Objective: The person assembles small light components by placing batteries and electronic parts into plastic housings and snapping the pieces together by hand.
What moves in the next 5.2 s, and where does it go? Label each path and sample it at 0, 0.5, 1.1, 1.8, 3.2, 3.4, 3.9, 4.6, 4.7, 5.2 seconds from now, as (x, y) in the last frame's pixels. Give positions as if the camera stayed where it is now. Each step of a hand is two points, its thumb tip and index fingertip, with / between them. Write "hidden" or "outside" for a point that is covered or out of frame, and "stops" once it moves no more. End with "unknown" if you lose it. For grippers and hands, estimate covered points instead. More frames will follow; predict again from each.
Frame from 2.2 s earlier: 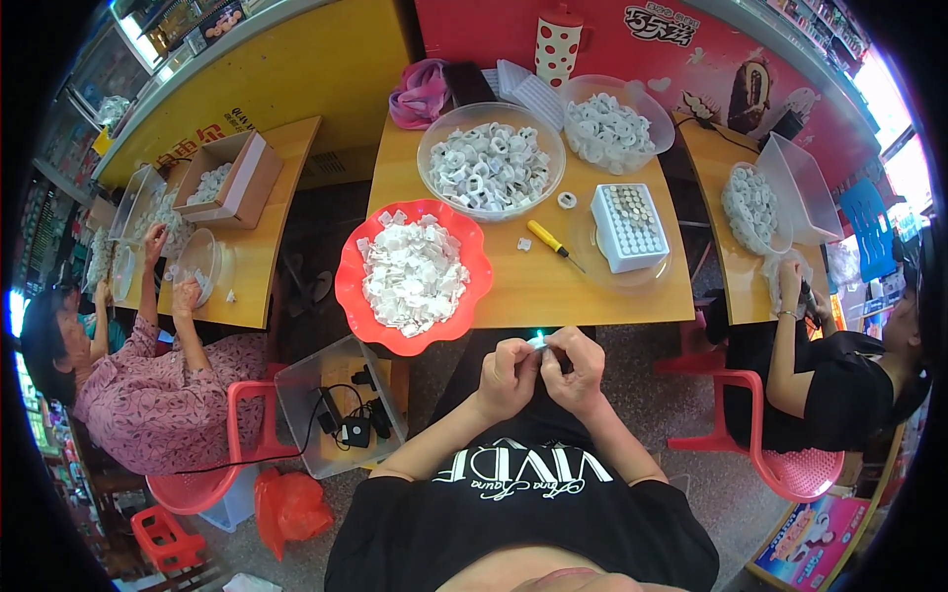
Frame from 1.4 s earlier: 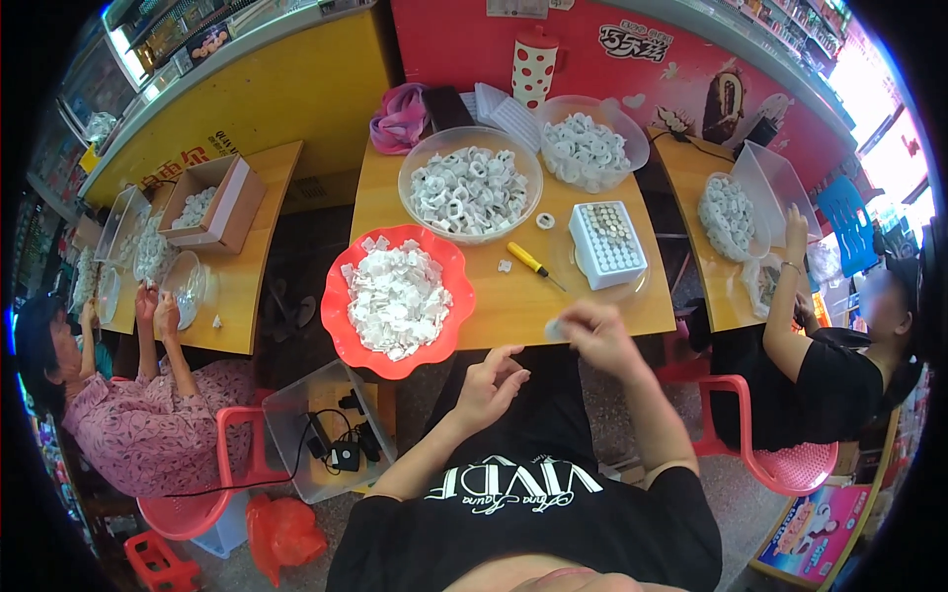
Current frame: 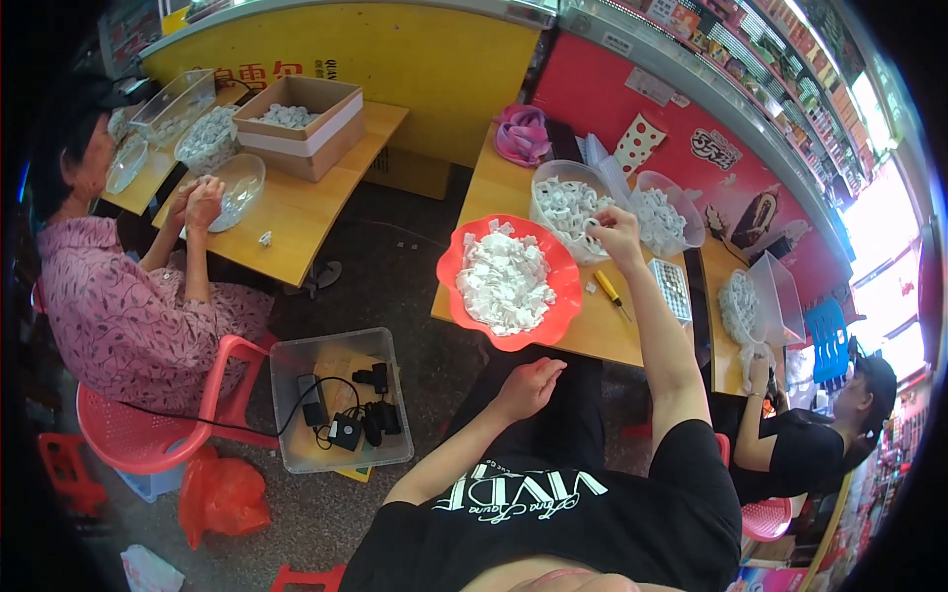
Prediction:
white round light housing: (592, 225) (596, 343) (598, 325) stops
left hand: (559, 377)/(564, 366) (584, 360)/(586, 339) (588, 319)/(600, 313) stops
right hand: (590, 231)/(593, 221) (598, 345)/(599, 326) (674, 312)/(679, 305) (667, 307)/(672, 303) (649, 323)/(653, 315) (610, 327)/(613, 320) (609, 329)/(615, 327) (688, 318)/(693, 312) (694, 315)/(697, 310) (678, 307)/(681, 303)

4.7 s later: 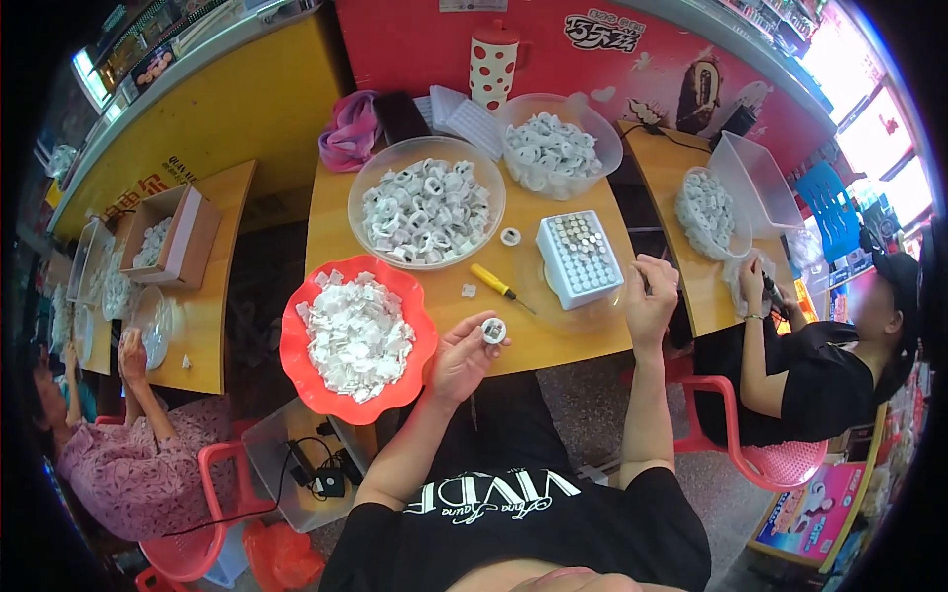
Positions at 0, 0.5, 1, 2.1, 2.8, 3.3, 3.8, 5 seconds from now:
white round light housing: (493, 330) (495, 331) (495, 334) (499, 352) (477, 394) (478, 390) stops
small white plastic cover: (468, 290) (468, 290) (468, 290) (468, 290) (495, 341) (516, 378) (483, 390) hidden
left hand: (475, 331)/(492, 313) (478, 331)/(494, 314) (483, 333)/(499, 317) (487, 354)/(502, 339) (460, 395)/(478, 379) (461, 389)/(480, 376) (470, 393)/(483, 378) (481, 392)/(485, 367)
right hand: (633, 271)/(634, 264) (608, 264)/(610, 258) (501, 337)/(501, 331) (504, 336)/(507, 327) (515, 376)/(504, 356) (520, 376)/(521, 369) (492, 387)/(491, 386) (491, 382)/(489, 378)

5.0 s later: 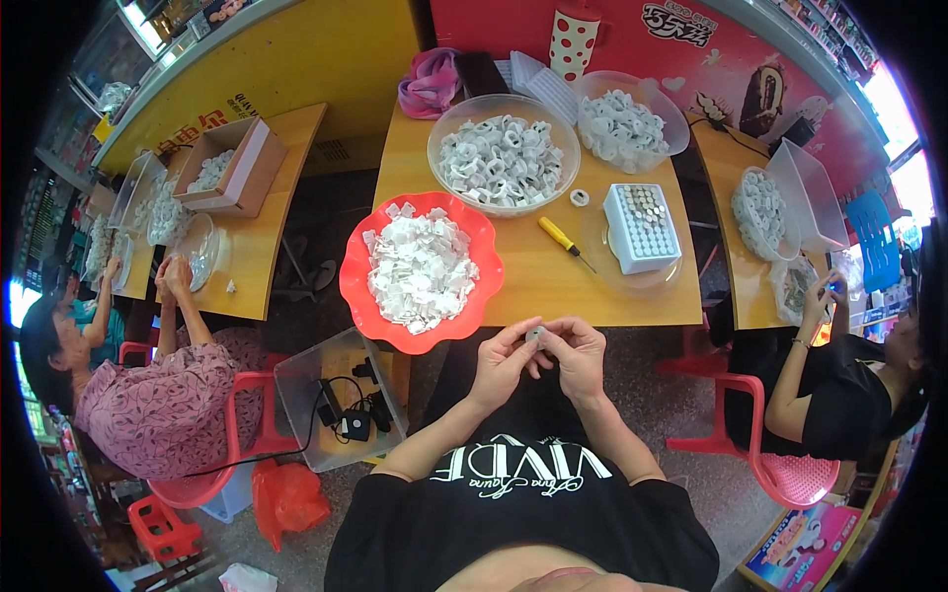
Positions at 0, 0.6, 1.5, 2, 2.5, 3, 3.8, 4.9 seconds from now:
white round light housing: (535, 337) (537, 343) (541, 351) (536, 340) (572, 280) hidden hidden hidden
white round light housing: hidden hidden hidden hidden hidden hidden (547, 245) (556, 327)
left hand: (533, 342)/(540, 319) (537, 346)/(542, 324) (541, 356)/(533, 343) (537, 351)/(537, 325) (549, 348)/(537, 313) (556, 361)/(559, 348) (554, 359)/(559, 346) (540, 330)/(556, 310)
right hand: (545, 333)/(543, 329) (544, 344)/(547, 339) (544, 354)/(551, 351) (550, 345)/(551, 340) (592, 276)/(593, 277) (535, 177)/(535, 156) (545, 255)/(553, 235) (618, 301)/(626, 291)

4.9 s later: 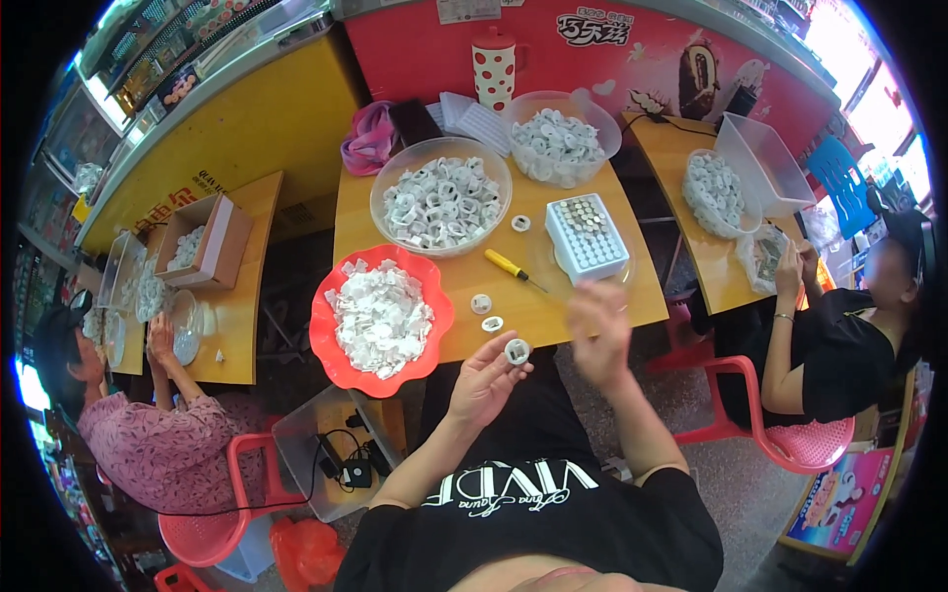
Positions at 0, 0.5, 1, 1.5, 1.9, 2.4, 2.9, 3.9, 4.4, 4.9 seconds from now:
white round light housing: (517, 351) (517, 356) (494, 361) (506, 363) (514, 370) (511, 361) (506, 358) (507, 373) (507, 379) (502, 384)
left hand: (501, 356)/(515, 334) (503, 361)/(514, 344) (482, 357)/(498, 343) (489, 359)/(507, 347) (503, 369)/(517, 355) (492, 360)/(510, 348) (488, 356)/(505, 344) (497, 371)/(511, 361) (495, 375)/(514, 370) (485, 378)/(505, 370)
right hand: (572, 315)/(577, 304) (615, 230)/(617, 225) (524, 350)/(525, 348) (521, 364)/(521, 357) (525, 372)/(524, 367) (604, 244)/(605, 242) (548, 322)/(549, 317) (517, 376)/(516, 374) (512, 380)/(519, 375) (486, 334)/(488, 329)

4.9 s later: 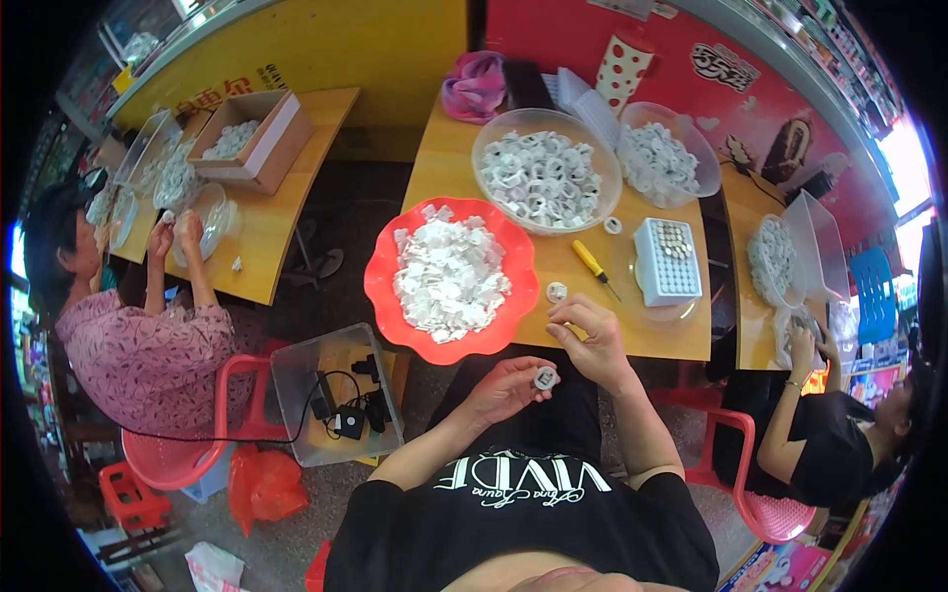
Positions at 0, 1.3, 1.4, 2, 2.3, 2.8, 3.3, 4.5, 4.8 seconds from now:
white round light housing: (547, 377) (566, 374) (568, 370) (550, 362) (545, 360) (552, 356) (555, 366) (560, 372) (565, 374)
small white plastic cover: hidden (588, 317) (586, 316) (584, 329) (582, 337) (580, 350) (555, 365) hidden hidden
left hand: (532, 368)/(553, 364) (554, 362)/(578, 339) (554, 358)/(576, 332) (533, 354)/(555, 346) (527, 351)/(549, 343) (536, 342)/(561, 340) (545, 343)/(562, 360) (549, 347)/(565, 362) (556, 356)/(563, 364)
right hand: (555, 326)/(559, 322) (595, 316)/(596, 311) (595, 316)/(596, 311) (578, 312)/(582, 310) (568, 312)/(569, 311) (586, 352)/(586, 344) (569, 383)/(566, 372) (557, 382)/(557, 359) (564, 383)/(568, 365)

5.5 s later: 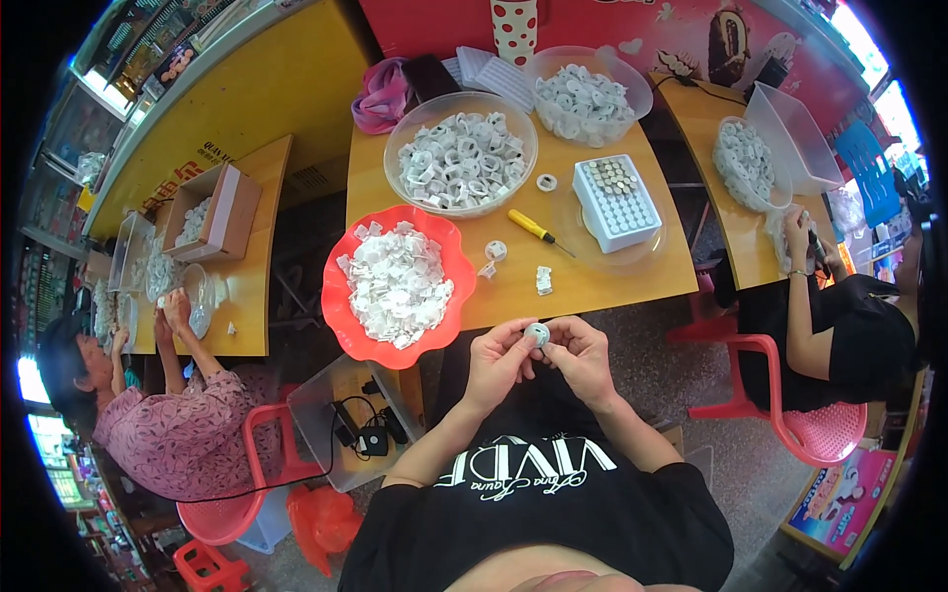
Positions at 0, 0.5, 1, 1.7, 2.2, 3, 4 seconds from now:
white round light housing: (538, 334) (534, 335) (541, 331) (576, 289) (559, 310) (556, 322) (550, 322)
left hand: (532, 336)/(538, 323) (531, 340)/(535, 323) (536, 338)/(538, 316) (550, 361)/(556, 340) (537, 346)/(534, 323) (551, 335)/(553, 326) (545, 333)/(545, 326)
right hand: (544, 345)/(540, 330) (540, 342)/(537, 328) (547, 333)/(547, 327) (593, 291)/(582, 278) (569, 304)/(572, 299) (566, 326)/(566, 319) (561, 327)/(563, 323)

